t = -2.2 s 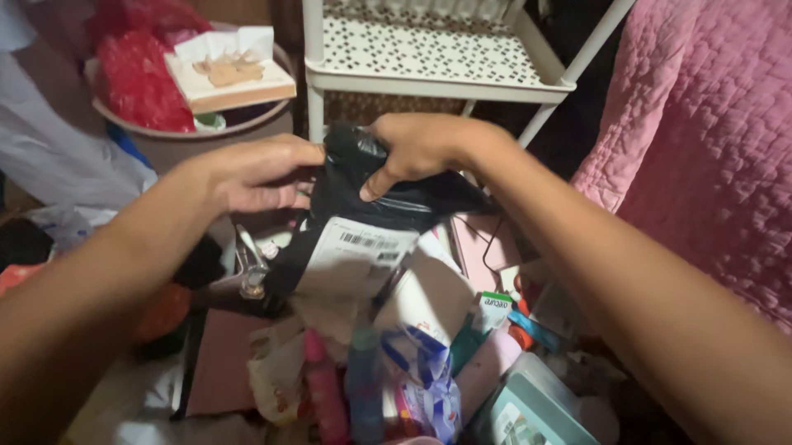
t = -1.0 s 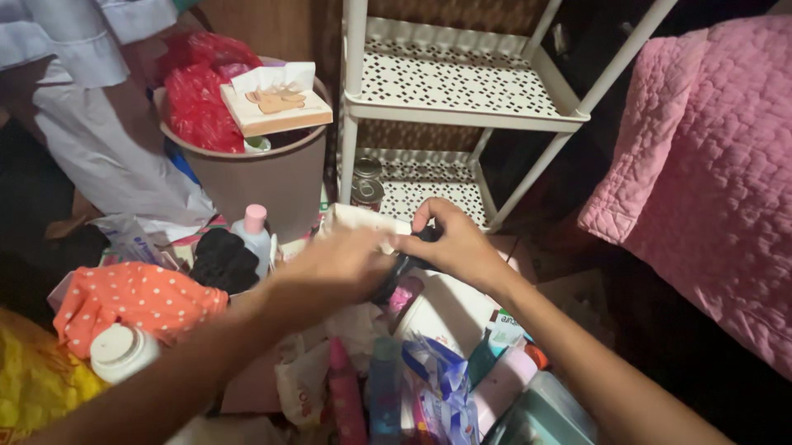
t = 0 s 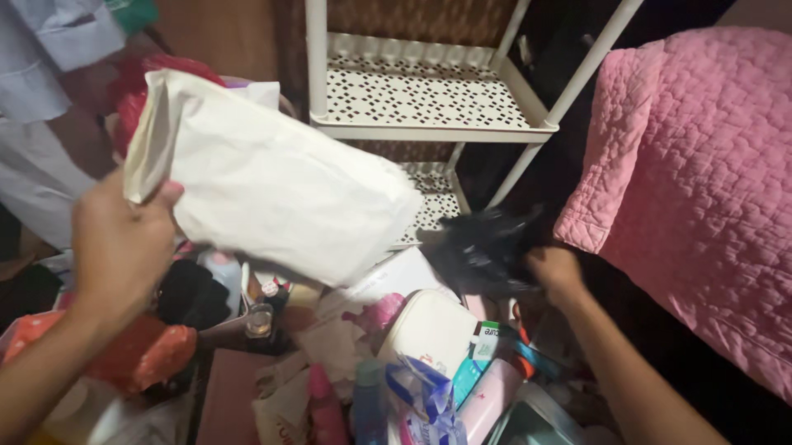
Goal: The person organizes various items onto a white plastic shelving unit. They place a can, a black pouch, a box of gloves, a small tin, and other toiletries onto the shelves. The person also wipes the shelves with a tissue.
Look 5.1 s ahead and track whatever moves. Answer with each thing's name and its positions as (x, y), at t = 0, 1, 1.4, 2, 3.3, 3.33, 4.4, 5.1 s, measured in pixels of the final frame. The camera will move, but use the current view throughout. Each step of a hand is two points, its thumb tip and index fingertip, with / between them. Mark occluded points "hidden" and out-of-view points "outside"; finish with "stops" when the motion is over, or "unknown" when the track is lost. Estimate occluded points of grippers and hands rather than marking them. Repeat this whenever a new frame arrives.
black plastic mailer bag: (485, 251) (474, 264) (474, 264) (474, 264) (474, 264) (474, 264) (166, 243) (167, 258)
white and teal glove packet: (272, 183) (360, 311) (415, 256) (422, 192) (435, 176) (437, 174) (420, 167) (420, 167)
left hand: (176, 185)/(175, 174) (341, 233)/(361, 226) (390, 239)/(372, 188) (390, 176)/(387, 176) (396, 180)/(393, 171) (398, 181)/(394, 177) (159, 186)/(161, 180) (194, 284)/(171, 227)
right hand: (536, 268)/(535, 238) (401, 299)/(375, 293) (427, 249)/(411, 235) (450, 168)/(453, 157) (466, 197)/(470, 185) (468, 213)/(469, 192) (178, 219)/(157, 208) (245, 251)/(235, 253)

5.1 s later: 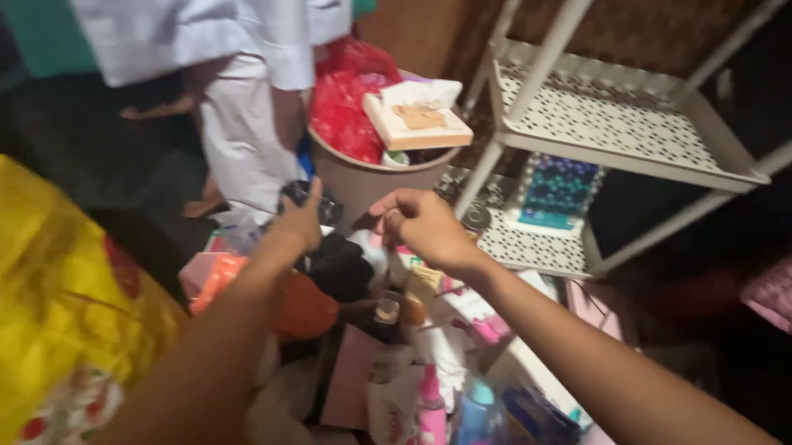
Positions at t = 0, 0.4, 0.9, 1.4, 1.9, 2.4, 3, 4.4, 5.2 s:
black plastic mailer bag: (309, 201) (314, 181) stops
white and pink glove box: (485, 315) (485, 315) (485, 315) (476, 301) (577, 286) (587, 276) (593, 258) (597, 223) (622, 253)
left hand: (317, 232)/(312, 175) (388, 228)/(387, 224) (421, 265)/(432, 240) (447, 265)/(447, 254) (476, 228)/(476, 214) (503, 274)/(500, 250) (520, 302)/(502, 284) (519, 230)/(516, 222) (498, 225)/(508, 214)
right hand: (389, 217)/(378, 216) (483, 295)/(470, 290) (525, 272)/(522, 274) (526, 277)/(533, 264) (650, 307)/(630, 298) (655, 297)/(636, 295) (653, 242)/(622, 248) (593, 204)/(590, 198) (578, 286)/(574, 293)

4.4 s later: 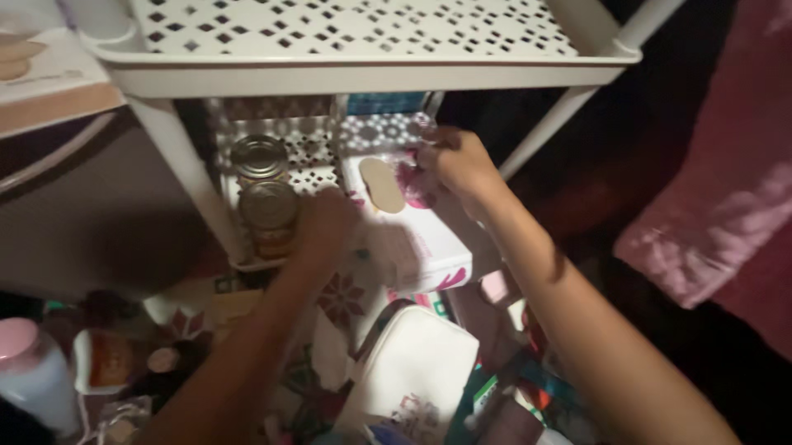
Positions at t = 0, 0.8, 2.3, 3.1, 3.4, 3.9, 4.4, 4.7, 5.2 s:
white and pink glove box: (406, 216) (370, 368) stops
white zippered pouch: (411, 377) (411, 377) (307, 403) (304, 299) (366, 261) (403, 270) stops
blue and purple liner pack: (390, 435) (390, 435) (390, 435) (390, 435) (390, 435) (390, 435) (362, 411) (265, 357) (283, 274)
left hand: (353, 214)/(347, 204) (292, 245)/(309, 218) (213, 223)/(248, 186) (272, 266)/(299, 260) (278, 276)/(300, 265) (297, 335)/(299, 330) (315, 323)/(330, 318) (286, 305)/(290, 284) (245, 271)/(232, 244)
right hand: (425, 156)/(423, 147) (429, 274)/(427, 284) (262, 309)/(268, 215) (275, 284)/(314, 216) (383, 180)/(374, 168) (387, 348)/(380, 342) (377, 371)/(361, 311) (327, 284)/(333, 207) (322, 270)/(330, 261)

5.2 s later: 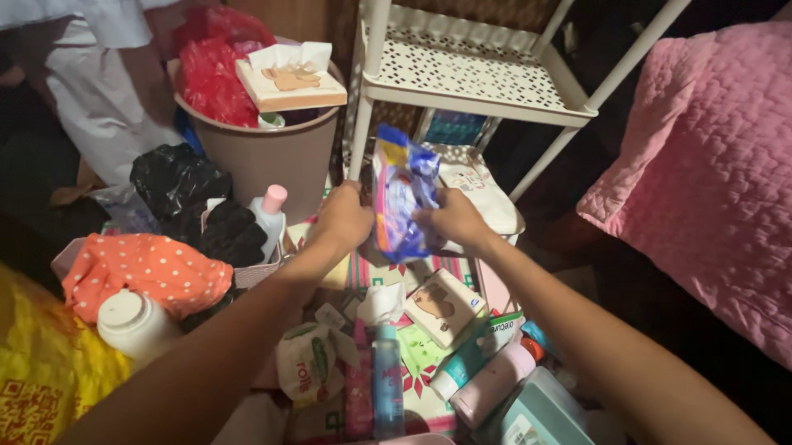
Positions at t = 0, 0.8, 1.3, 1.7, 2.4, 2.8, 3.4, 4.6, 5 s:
blue and purple liner pack: (406, 198) (484, 279) stops
pink plastic basket: (415, 440) (415, 440) (420, 347) (393, 281) (410, 246) (406, 236) (400, 266) (377, 272) (377, 272)
clear plastic container: hidden outside outside outside (402, 241) (400, 234) (413, 200) (431, 198) (377, 196)
clear plastic container: hidden hidden hidden hidden hidden hidden hidden (438, 197) (469, 198)
left hand: (367, 211)/(360, 196) (374, 232)/(380, 237) (319, 254)/(327, 264) (320, 202)/(323, 221) (359, 252)/(363, 228) (365, 239)/(366, 217) (355, 256)/(345, 233) (413, 184)/(408, 173) (361, 193)/(358, 166)
right hand: (416, 218)/(419, 217) (430, 443)/(394, 417) (461, 294)/(425, 274) (454, 290)/(430, 271) (417, 244)/(414, 213) (391, 283)/(392, 258) (444, 228)/(439, 213) (428, 208)/(431, 203) (530, 222)/(512, 222)

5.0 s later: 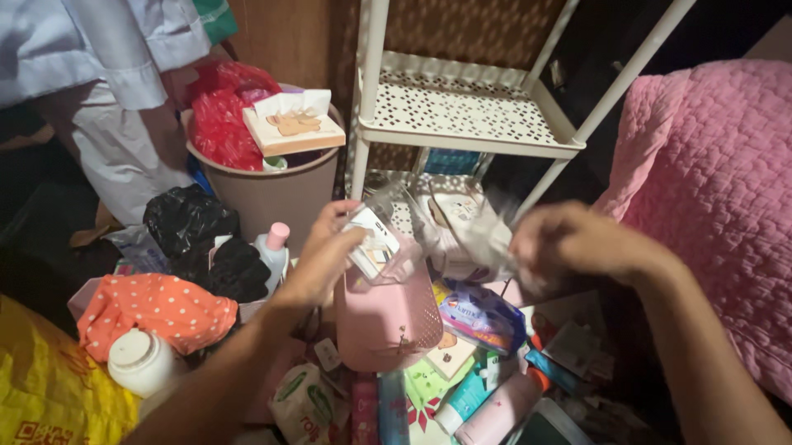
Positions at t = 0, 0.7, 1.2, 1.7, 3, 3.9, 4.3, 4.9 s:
blue and purple liner pack: (479, 315) (479, 315) (460, 313) (541, 208) (402, 187) (586, 253) (575, 246) (457, 189)
clear plastic container: (381, 237) (392, 210) (408, 228) (399, 227) (393, 245) (537, 314) (521, 303) (436, 262)
clear plastic container: (470, 235) (442, 365) (436, 383) stops
small light blue packet: (551, 370) (551, 370) (551, 370) (551, 370) hidden hidden (553, 346) (549, 258)
left hand: (366, 233)/(363, 206) (380, 222)/(386, 218) (400, 247)/(401, 227) (394, 257)/(379, 224) (387, 260)/(376, 230) (517, 313)/(520, 302) (505, 303)/(500, 297) (426, 265)/(424, 246)
right hand: (530, 258)/(513, 257) (447, 426)/(437, 401) (467, 319)/(474, 313) (524, 243)/(517, 218) (443, 347)/(440, 338) (538, 377)/(528, 354) (544, 349)/(540, 339) (534, 247)/(558, 200)

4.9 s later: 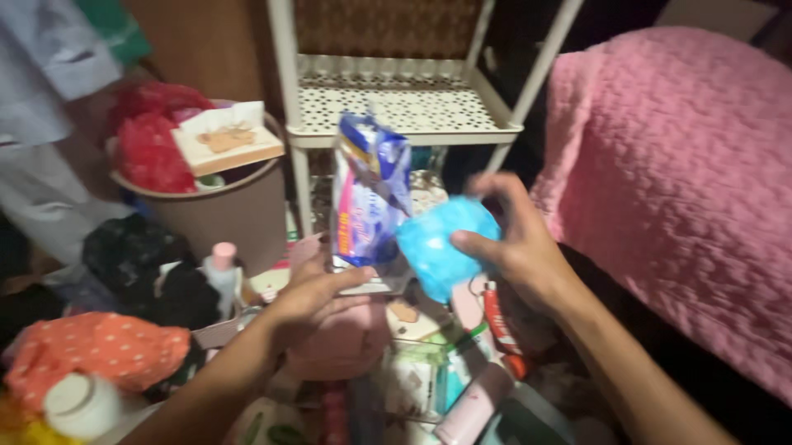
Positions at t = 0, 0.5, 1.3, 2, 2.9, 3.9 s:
blue and purple liner pack: (370, 192) (349, 180) (429, 16) (386, 152) (340, 249) (278, 293)
clear plastic container: (369, 266) (350, 274) (421, 169) (385, 260) (340, 311) (281, 347)
small light blue packet: (445, 245) (311, 261) hidden (355, 198) (320, 300) (254, 357)
left hand: (365, 271)/(365, 252) (352, 275)/(348, 255) (431, 218)/(374, 107) (365, 253)/(340, 221) (313, 300)/(314, 272) (266, 236)/(270, 227)
right hand: (455, 236)/(470, 188) (338, 255)/(313, 220) (481, 162)/(444, 100) (426, 246)/(398, 201) (362, 300)/(351, 279) (381, 272)/(379, 272)

